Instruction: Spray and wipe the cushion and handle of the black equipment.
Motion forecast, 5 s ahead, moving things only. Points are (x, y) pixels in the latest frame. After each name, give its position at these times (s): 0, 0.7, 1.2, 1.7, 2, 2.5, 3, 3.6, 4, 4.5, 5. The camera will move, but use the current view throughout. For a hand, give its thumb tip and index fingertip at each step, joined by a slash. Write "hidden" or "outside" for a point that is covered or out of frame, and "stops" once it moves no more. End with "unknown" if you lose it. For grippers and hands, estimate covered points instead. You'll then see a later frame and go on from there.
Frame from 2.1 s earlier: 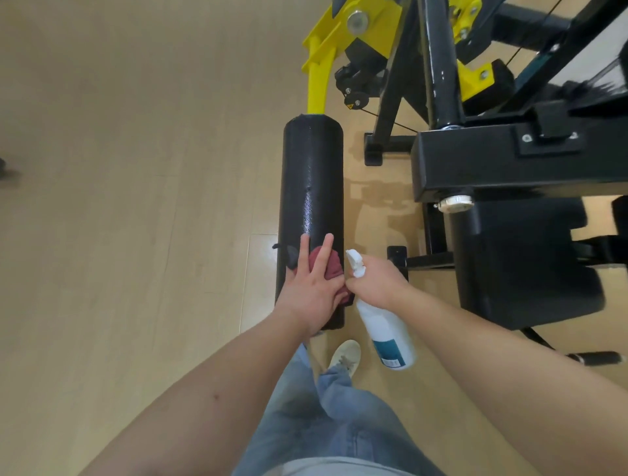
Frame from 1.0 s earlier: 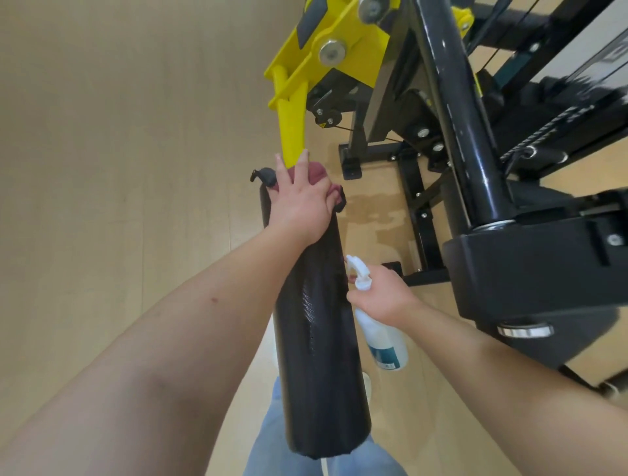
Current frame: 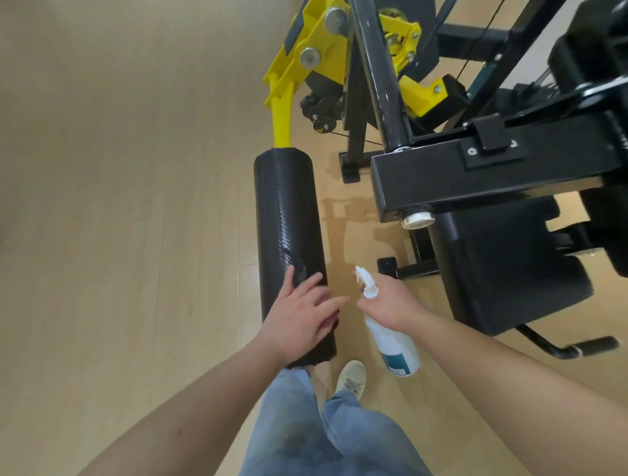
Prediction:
dark red cloth: (316, 299) (293, 288) (278, 261) (290, 355) (280, 286) (268, 196) (261, 182) (280, 236) (286, 274) (281, 298) (277, 306)
white spray bottle with teal label: (389, 331) (353, 342) (353, 342) (368, 359) (378, 335) (331, 249) (325, 250) (369, 317) (396, 369) (394, 384) (370, 389)
left hand: (334, 316)/(342, 298) (312, 303)/(303, 301) (297, 264)/(291, 269) (315, 360)/(299, 356) (300, 289)/(287, 274) (283, 203)/(269, 183) (273, 186)/(262, 170) (290, 238)/(278, 220) (300, 270)/(285, 251) (294, 296)/(279, 277) (290, 299)/(276, 285)
right hand: (356, 298)/(353, 275) (331, 319)/(328, 303) (329, 318)/(311, 286) (334, 329)/(322, 306) (336, 293)/(336, 268) (304, 208)/(307, 194) (303, 212)/(307, 208) (331, 277)/(333, 270) (348, 328)/(352, 316) (348, 354)/(338, 327) (332, 357)/(327, 353)

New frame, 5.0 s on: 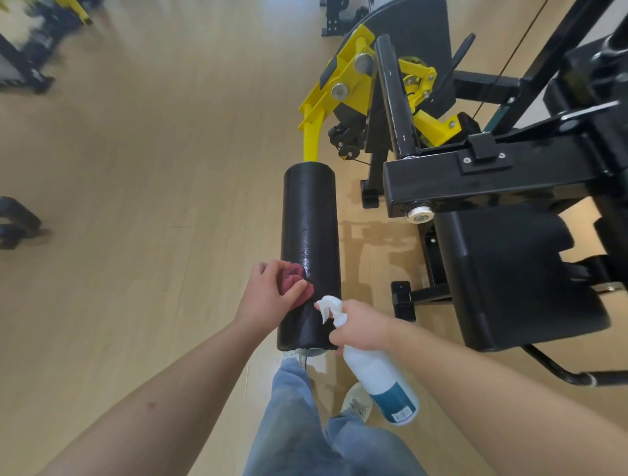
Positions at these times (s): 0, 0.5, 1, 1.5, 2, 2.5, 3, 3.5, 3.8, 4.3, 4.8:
dark red cloth: (294, 285) (295, 299) (290, 248) (293, 167) (302, 183) (321, 271) (329, 316) (296, 281) (289, 248) (288, 312) (274, 300)
white spray bottle with teal label: (372, 367) (376, 344) (355, 289) (350, 242) (352, 260) (368, 306) (384, 341) (363, 349) (361, 341) (370, 341) (371, 312)
left hand: (306, 280)/(295, 266) (316, 326)/(309, 314) (310, 252)/(305, 249) (312, 164)/(305, 165) (327, 208)/(318, 214) (333, 309)/(319, 311) (344, 329)/(323, 328) (305, 287)/(292, 293) (312, 262)/(308, 259) (301, 340)/(293, 340) (287, 302)/(274, 300)
right hand: (339, 335)/(335, 333) (349, 315)/(334, 302) (340, 265)/(330, 250) (336, 221)/(333, 202) (338, 237)/(334, 219) (347, 277)/(339, 258) (352, 309)/(346, 300) (331, 322)/(327, 312) (332, 317)/(324, 304) (338, 313)/(326, 291) (332, 277)/(332, 270)

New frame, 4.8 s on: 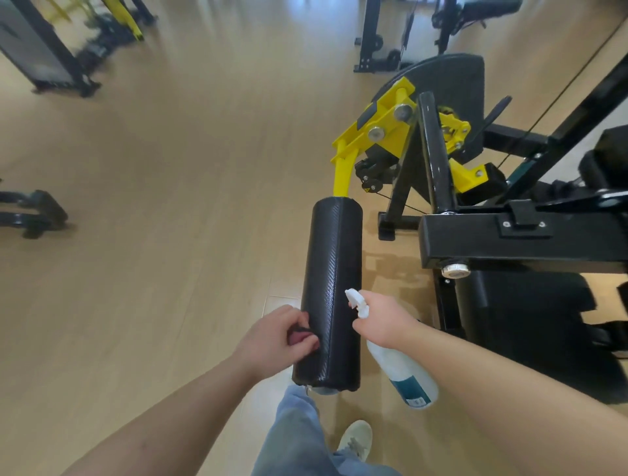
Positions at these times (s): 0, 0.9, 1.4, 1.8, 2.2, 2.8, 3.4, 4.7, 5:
dark red cloth: (301, 337) (305, 243) (314, 279) (325, 319) (336, 367) (325, 319) (328, 251) (328, 332) (329, 229)
white spray bottle with teal label: (395, 360) (370, 292) (396, 366) (415, 422) (425, 425) (396, 375) (380, 314) (378, 336) (375, 315)
left hand: (314, 341)/(301, 336) (316, 253)/(310, 240) (322, 279)/(307, 285) (332, 329)/(316, 336) (343, 420)/(334, 403) (346, 343)/(346, 321) (348, 262)/(348, 265) (341, 332)/(328, 334) (340, 224)/(332, 231)
right hand: (359, 319)/(358, 311) (351, 252)/(352, 251) (358, 327)/(357, 321) (368, 382)/(372, 381) (379, 381)/(381, 379) (360, 339)/(360, 334) (361, 288)/(360, 282) (362, 308)/(359, 300) (359, 288)/(356, 279)

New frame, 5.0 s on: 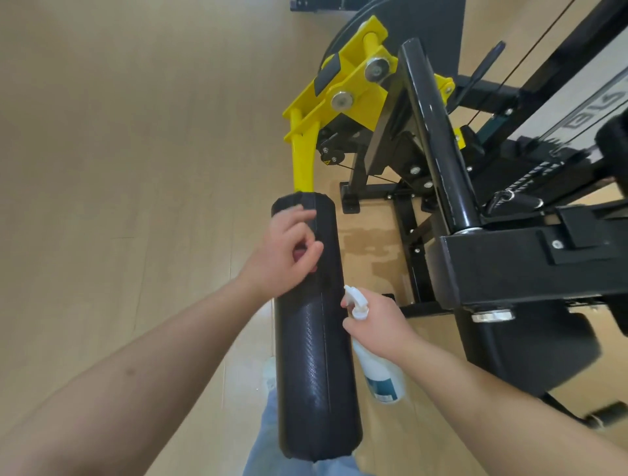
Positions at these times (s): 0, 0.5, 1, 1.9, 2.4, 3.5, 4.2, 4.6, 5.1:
dark red cloth: (301, 251) (317, 254) (326, 354) (329, 212) (354, 312) outside outside outside outside
white spray bottle with teal label: (375, 356) (373, 360) (397, 416) (404, 385) (414, 403) outside outside outside outside
left hand: (316, 243)/(306, 254) (329, 278)/(317, 290) (340, 392)/(323, 410) (361, 247)/(344, 248) (370, 353)/(346, 352) outside outside outside outside
right hand: (350, 320)/(345, 309) (350, 325)/(345, 316) (363, 375)/(359, 366) (374, 340)/(365, 324) (387, 355)/(376, 334) outside outside outside outside

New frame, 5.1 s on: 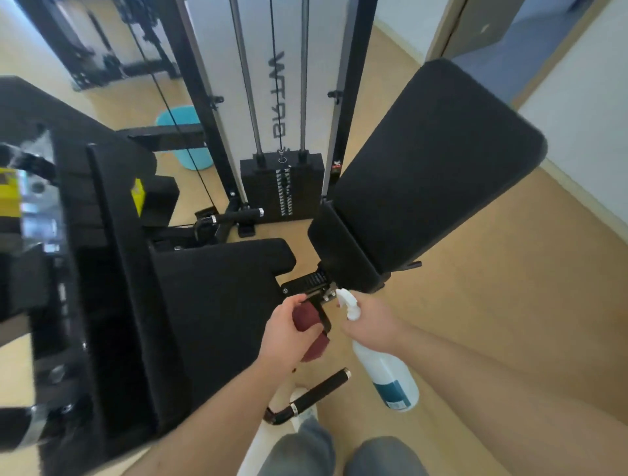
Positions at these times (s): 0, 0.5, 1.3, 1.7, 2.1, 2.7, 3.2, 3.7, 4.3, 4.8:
dark red cloth: (310, 329) (288, 270) (278, 294) (260, 297) (250, 309) (259, 293) (255, 305) (259, 266) (270, 263) (264, 243)
white spray bottle with teal label: (380, 359) (328, 273) (312, 272) (306, 275) (310, 270) (318, 270) (295, 270) (303, 255) (305, 247) (302, 239)
left hand: (321, 325)/(306, 294) (287, 286)/(269, 255) (274, 299)/(268, 298) (254, 304)/(234, 292) (273, 297)/(262, 290) (280, 292)/(265, 286) (283, 303)/(266, 303) (284, 260)/(273, 248) (287, 265)/(275, 253) (283, 231)/(266, 223)
right hand: (343, 324)/(340, 315) (301, 269)/(294, 259) (288, 278)/(284, 271) (276, 271)/(270, 262) (284, 267)/(281, 259) (290, 260)/(293, 254) (270, 267)/(271, 262) (281, 246)/(282, 239) (288, 235)/(288, 230) (289, 227)/(291, 219)

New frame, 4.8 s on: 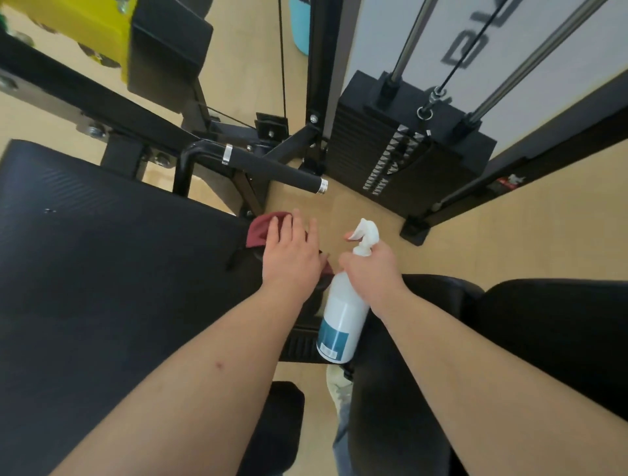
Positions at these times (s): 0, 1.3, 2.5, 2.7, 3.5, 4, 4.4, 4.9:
dark red cloth: (285, 243) (187, 237) (106, 322) (91, 350) (167, 298) (227, 270) (149, 232) (107, 216)
white spray bottle with teal label: (346, 299) (311, 295) (202, 339) (158, 348) (234, 329) (275, 302) (236, 286) (214, 296)
left hand: (329, 247)/(311, 210) (208, 258)/(201, 219) (118, 355)/(118, 337) (111, 389)/(100, 376) (203, 327)/(197, 297) (256, 306)/(256, 271) (180, 249)/(164, 226) (152, 238)/(128, 233)
right hand: (341, 255)/(353, 246) (292, 254)/(302, 249) (154, 289)/(142, 283) (98, 292)/(96, 298) (172, 277)/(201, 254) (229, 251)/(244, 241) (183, 240)/(202, 228) (167, 250)/(179, 242)

